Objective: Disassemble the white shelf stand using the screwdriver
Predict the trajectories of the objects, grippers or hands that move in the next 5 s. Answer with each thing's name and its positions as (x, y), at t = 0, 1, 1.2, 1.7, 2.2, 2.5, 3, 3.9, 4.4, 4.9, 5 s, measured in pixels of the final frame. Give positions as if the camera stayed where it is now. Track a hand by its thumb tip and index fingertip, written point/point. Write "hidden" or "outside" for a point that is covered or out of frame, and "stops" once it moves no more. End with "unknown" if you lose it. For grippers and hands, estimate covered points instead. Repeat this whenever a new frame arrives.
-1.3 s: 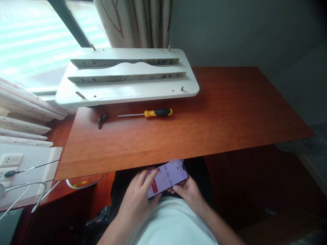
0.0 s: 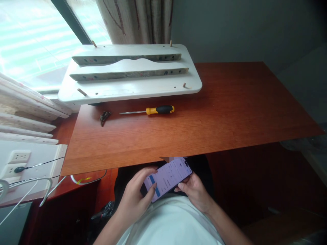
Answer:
left hand: (152, 183)/(155, 173) (157, 189)/(161, 173) (156, 187)/(159, 173) (155, 187)/(159, 174) (157, 187)/(160, 173) (162, 191)/(160, 169) (162, 192)/(159, 168) (159, 186)/(159, 165) (158, 184)/(157, 164) (159, 185)/(156, 173) (158, 185)/(156, 175)
right hand: (178, 184)/(178, 172) (181, 188)/(179, 175) (181, 189)/(179, 174) (181, 189)/(179, 175) (180, 188)/(179, 174) (178, 185)/(178, 172) (178, 185)/(177, 171) (175, 181)/(175, 168) stops

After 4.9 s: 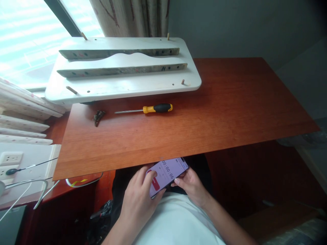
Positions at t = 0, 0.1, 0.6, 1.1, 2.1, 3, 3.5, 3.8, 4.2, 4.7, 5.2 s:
smartphone: (166, 175) (166, 175) (164, 171) (154, 165) (152, 165) (149, 165) (147, 165) (152, 166) (147, 165) (144, 165) (147, 166)
left hand: (158, 186)/(155, 174) (157, 186)/(155, 176) (156, 179)/(155, 172) (154, 163)/(154, 157) (153, 164)/(151, 158) (149, 159)/(146, 152) (149, 164)/(148, 158) (148, 168)/(147, 162) (148, 164)/(148, 161) (147, 164)/(146, 157) (142, 163)/(140, 155)
right hand: (175, 180)/(174, 167) (175, 181)/(174, 167) (174, 176)/(172, 165) (172, 164)/(171, 160) (172, 166)/(169, 160) (177, 163)/(173, 161) (185, 160)/(180, 158) (185, 164)/(179, 156) (183, 160)/(180, 157) stops

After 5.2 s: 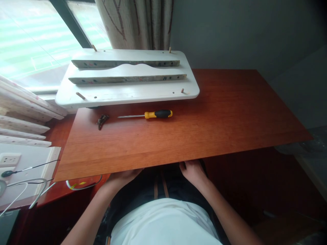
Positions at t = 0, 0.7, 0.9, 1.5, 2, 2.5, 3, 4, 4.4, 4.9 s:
left hand: (141, 168)/(140, 159) (140, 175)/(142, 168) (140, 174)/(141, 168) (143, 171)/(143, 168) (140, 174)/(142, 165) (148, 158)/(155, 161) (145, 125)/(149, 125) (133, 109)/(139, 109) (53, 72)/(49, 65) (54, 93)/(55, 86)
right hand: (182, 162)/(181, 161) (185, 170)/(179, 164) (184, 168)/(178, 164) (184, 165)/(179, 161) (182, 175)/(173, 169) (177, 120)/(170, 115) (163, 118)/(157, 111) (166, 114)/(157, 109) (193, 79)/(190, 75) (169, 113)/(160, 107)

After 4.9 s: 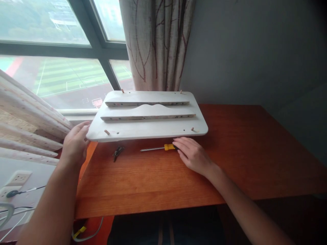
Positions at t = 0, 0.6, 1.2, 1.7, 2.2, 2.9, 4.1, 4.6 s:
yellow and black screwdriver: (169, 147) (206, 132) (211, 116) (237, 127) (260, 139) (282, 149) (267, 157) (256, 163)
white shelf board with pegs: (148, 114) (148, 114) (148, 114) (168, 120) (183, 135) stops
left hand: (90, 128)/(91, 122) (97, 123)/(102, 115) (101, 118)/(99, 110) (120, 122)/(115, 111) (130, 138)/(124, 126) (131, 140)/(127, 129) (122, 149)/(119, 138) (130, 144)/(132, 136)
right hand: (182, 150)/(174, 144) (204, 135)/(202, 131) (203, 116)/(206, 122) (225, 126)/(226, 127) (243, 139)/(244, 138) (271, 149)/(264, 144) (266, 164)/(266, 155) (250, 159)/(249, 152)

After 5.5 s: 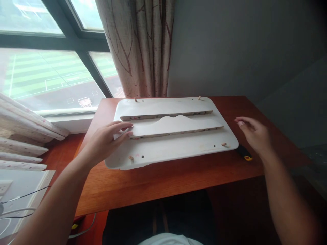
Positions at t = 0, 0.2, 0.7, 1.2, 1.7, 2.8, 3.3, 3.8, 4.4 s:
white wavy rail: (166, 110) (166, 110) (166, 110) (164, 109) (166, 111) (163, 89) (165, 89) (165, 87) (166, 91)
left hand: (132, 133)/(133, 128) (132, 134)/(133, 128) (130, 136)/(132, 129) (121, 123)/(123, 121) (130, 114)/(131, 112) (133, 91)/(133, 92) (134, 91)/(134, 94) (136, 91)/(135, 92) (137, 91)/(135, 93)
right hand: (240, 122)/(236, 118) (211, 122)/(207, 116) (193, 130)/(192, 121) (194, 113)/(194, 108) (186, 113)/(188, 110) (191, 85)/(189, 84) (189, 85)/(188, 85) (192, 84)/(192, 83) (191, 87)/(190, 88)

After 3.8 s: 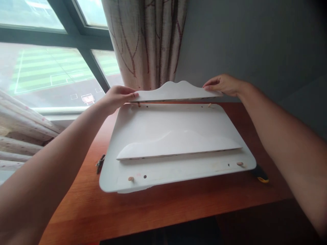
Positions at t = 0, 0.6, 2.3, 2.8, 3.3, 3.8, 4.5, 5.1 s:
white shelf board with pegs: (174, 142) (174, 142) (174, 142) (174, 142) (174, 142) (174, 142) (174, 142) (176, 134)
white wavy rail: (174, 93) (174, 96) (175, 102) stops
white wavy rail: (179, 145) (179, 145) (179, 145) (179, 145) (180, 148) (185, 150) (188, 153) (180, 143)
left hand: (141, 96)/(140, 96) (142, 96)/(140, 97) (141, 106)/(138, 100) (125, 138)/(126, 135) (127, 154)/(125, 153) (126, 159)/(125, 157) (127, 198)/(125, 163) (127, 174)/(127, 149)
right hand: (204, 89)/(203, 89) (202, 93)/(201, 94) (207, 104)/(203, 100) (229, 133)/(225, 131) (231, 144)/(232, 144) (242, 145)/(234, 145) (242, 142)/(238, 141) (235, 135)/(230, 136)

